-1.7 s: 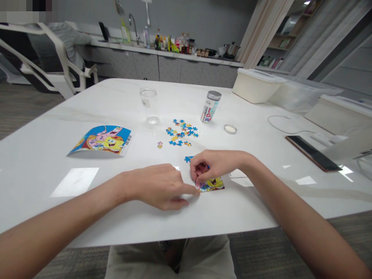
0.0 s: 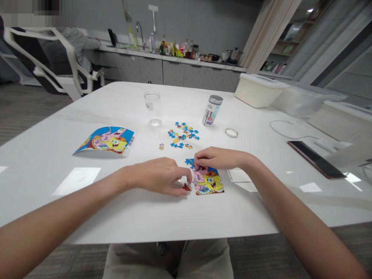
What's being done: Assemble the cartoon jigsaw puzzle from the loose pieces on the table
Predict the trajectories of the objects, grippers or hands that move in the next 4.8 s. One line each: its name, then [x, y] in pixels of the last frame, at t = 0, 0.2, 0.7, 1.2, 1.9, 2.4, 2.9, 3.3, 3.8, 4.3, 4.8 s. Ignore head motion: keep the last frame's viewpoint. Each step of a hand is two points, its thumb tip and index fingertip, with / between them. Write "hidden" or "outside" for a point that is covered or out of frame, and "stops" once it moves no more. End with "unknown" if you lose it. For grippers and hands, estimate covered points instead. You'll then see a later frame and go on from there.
red and pink puzzle piece: [187, 187] [190, 189] stops
left hand: [184, 191]/[188, 187] [187, 194]/[192, 190] [187, 194]/[193, 197] [186, 192]/[187, 190] [188, 196]/[188, 190] [187, 193]/[187, 189] [187, 192]/[187, 189] [183, 190]/[183, 186] [173, 155]/[169, 154] [162, 146]/[157, 151] [162, 146]/[156, 151]
right hand: [197, 166]/[200, 172] [197, 165]/[200, 172] [197, 166]/[200, 172] [197, 165]/[199, 172] [195, 165]/[200, 173] [196, 166]/[200, 173] [196, 166]/[202, 172] [198, 153]/[198, 160] [202, 140]/[199, 133] [195, 145]/[191, 141] [192, 147]/[191, 145]

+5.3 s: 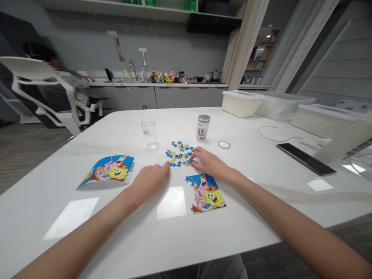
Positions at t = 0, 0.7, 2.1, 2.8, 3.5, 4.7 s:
left hand: [167, 170]/[165, 172] [166, 171]/[165, 171] [173, 167]/[175, 164] [171, 167]/[174, 168] stops
right hand: [192, 163]/[189, 160] [193, 163]/[186, 164] [187, 166]/[183, 165] [188, 164]/[183, 165] [191, 163]/[187, 163] [196, 162]/[187, 166]

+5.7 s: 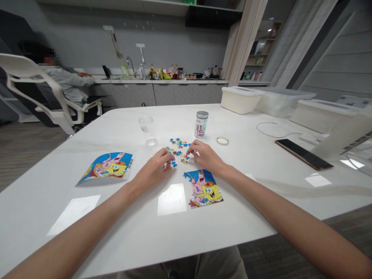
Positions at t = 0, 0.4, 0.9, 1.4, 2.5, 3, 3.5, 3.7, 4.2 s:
left hand: [167, 164]/[174, 164] [172, 163]/[175, 163] [175, 163]/[174, 162] [176, 165]/[176, 166] [170, 163]/[172, 163] [169, 163]/[171, 160] [178, 169]/[179, 161] stops
right hand: [195, 153]/[187, 157] [194, 158]/[185, 161] [184, 162]/[179, 161] [181, 164]/[180, 166] [184, 165]/[177, 159] [187, 161]/[181, 161] [189, 159]/[182, 160] stops

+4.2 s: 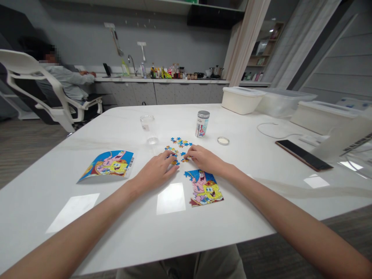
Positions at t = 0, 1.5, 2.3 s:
left hand: [178, 166]/[177, 163] [177, 164]/[178, 159] [172, 160]/[174, 157]

